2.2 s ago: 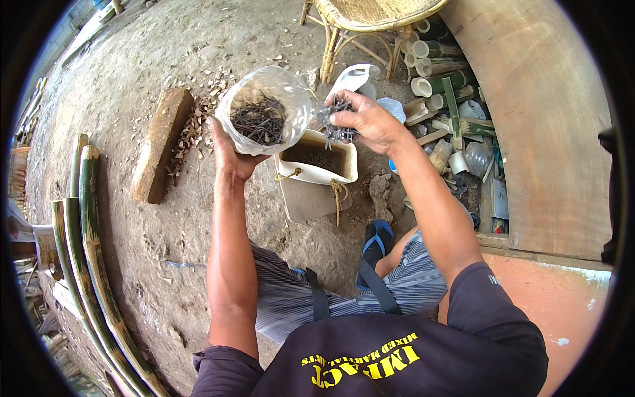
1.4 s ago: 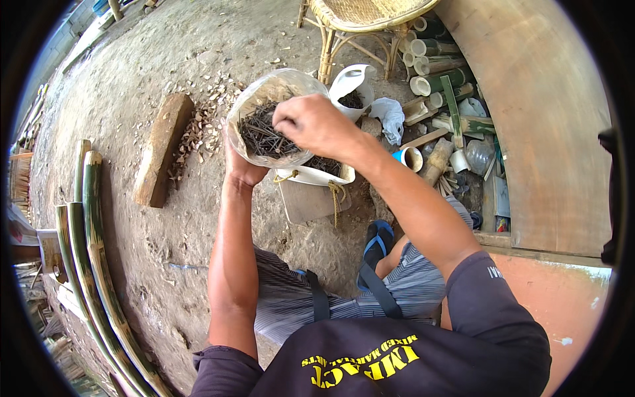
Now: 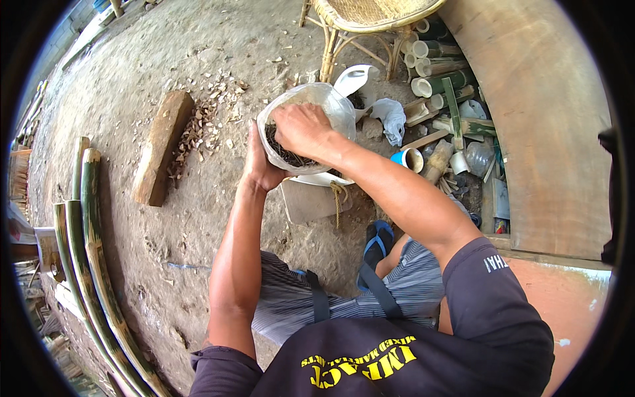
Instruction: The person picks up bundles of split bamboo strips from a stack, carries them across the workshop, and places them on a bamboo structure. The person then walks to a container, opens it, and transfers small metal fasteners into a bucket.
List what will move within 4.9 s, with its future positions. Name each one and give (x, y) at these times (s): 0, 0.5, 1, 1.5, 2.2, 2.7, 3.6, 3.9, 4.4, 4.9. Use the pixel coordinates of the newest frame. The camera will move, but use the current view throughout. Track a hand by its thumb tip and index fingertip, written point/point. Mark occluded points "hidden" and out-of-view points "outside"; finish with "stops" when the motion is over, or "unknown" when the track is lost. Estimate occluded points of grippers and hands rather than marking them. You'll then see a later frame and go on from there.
clear plastic bag of nails: (306, 127) (302, 128) (301, 131) (298, 128) (303, 124) (306, 122) (274, 107) (277, 104) (292, 100) (382, 105)
handful of dark nails: hidden hidden hidden hidden hidden (289, 136) (338, 127) hidden hidden hidden
left hand: (247, 122)/(294, 122) (249, 121)/(292, 121) (250, 122)/(289, 123) (251, 120)/(287, 119) (252, 116)/(289, 118) (253, 116)/(291, 118) (221, 115)/(251, 109) (220, 113)/(250, 104) (228, 108)/(259, 103) (324, 94)/(350, 108)
right hand: (285, 128)/(283, 120) (296, 153)/(267, 133) (302, 162)/(267, 144) (292, 157)/(268, 142) (295, 153)/(275, 145) (296, 144)/(280, 125) (330, 129)/(333, 116) (321, 160)/(320, 143) (316, 165)/(306, 162) (396, 120)/(387, 131)

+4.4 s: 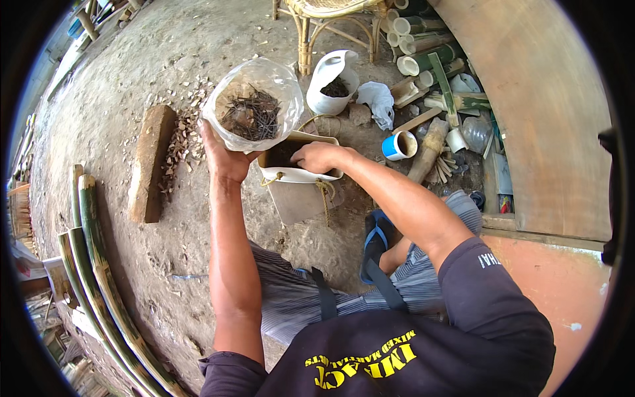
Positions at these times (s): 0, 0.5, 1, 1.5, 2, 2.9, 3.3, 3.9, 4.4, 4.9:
clear plastic bag of nails: (253, 105) (357, 92) (422, 102) (414, 97) (423, 91) hidden hidden hidden hidden hidden
white rectangular plastic container with rope: (296, 162) (296, 162) (296, 162) (296, 162) (277, 151) hidden hidden hidden hidden hidden
left hand: (199, 120)/(232, 108) (296, 89)/(328, 98) (348, 113)/(341, 116) (302, 150)/(302, 149) (297, 166)/(310, 137) unknown
right hand: (301, 162)/(291, 160) (378, 105)/(371, 117) (428, 118)/(421, 116) (398, 106)/(397, 117) (340, 106)/(351, 120) (486, 260)/(480, 246) (520, 244)/(517, 257) (512, 206)/(517, 222) (258, 36)/(266, 57) unknown

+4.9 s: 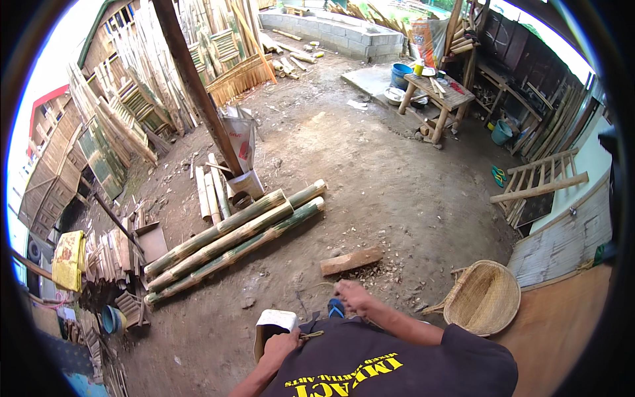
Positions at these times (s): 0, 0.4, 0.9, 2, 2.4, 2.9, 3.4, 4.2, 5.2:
white rectangular plastic container with rope: (275, 334) (267, 330) (266, 336) (265, 355) (273, 363) (290, 373) (292, 376) (279, 382) (268, 355)
left hand: (302, 339)/(293, 337) (299, 318)/(292, 317) (297, 314)/(291, 320) (283, 355)/(276, 354) (297, 365)/(290, 358) (309, 370)/(309, 369) (313, 378)/(310, 375) (289, 387)/(287, 389) (285, 330)/(283, 331)
right hand: (337, 283)/(335, 292) (300, 294)/(303, 302) (297, 302)/(291, 304) (384, 255)/(385, 260) (379, 308)/(365, 304) (374, 303)/(370, 304) (375, 299)/(377, 305) (441, 267)/(445, 270) (276, 320)/(279, 321)

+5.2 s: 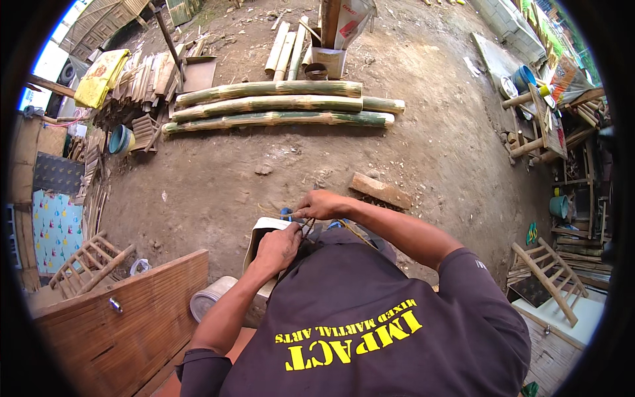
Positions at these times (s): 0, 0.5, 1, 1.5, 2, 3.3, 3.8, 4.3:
white rectangular plastic container with rope: (266, 250) (251, 249) (200, 225) (179, 224) (170, 236) (222, 194) (229, 213) (179, 213)
left hand: (300, 233)/(296, 231) (265, 220)/(260, 222) (215, 198)/(212, 202) (188, 200)/(184, 196) (170, 201)/(168, 195) (289, 168)/(296, 168) (282, 164)/(284, 162) (205, 161)/(210, 158)
right hand: (296, 215)/(297, 216) (269, 212)/(268, 213) (220, 187)/(222, 185) (190, 187)/(193, 183) (175, 191)/(180, 182) (301, 117)/(297, 123) (296, 161)/(294, 163) (218, 164)/(223, 173)

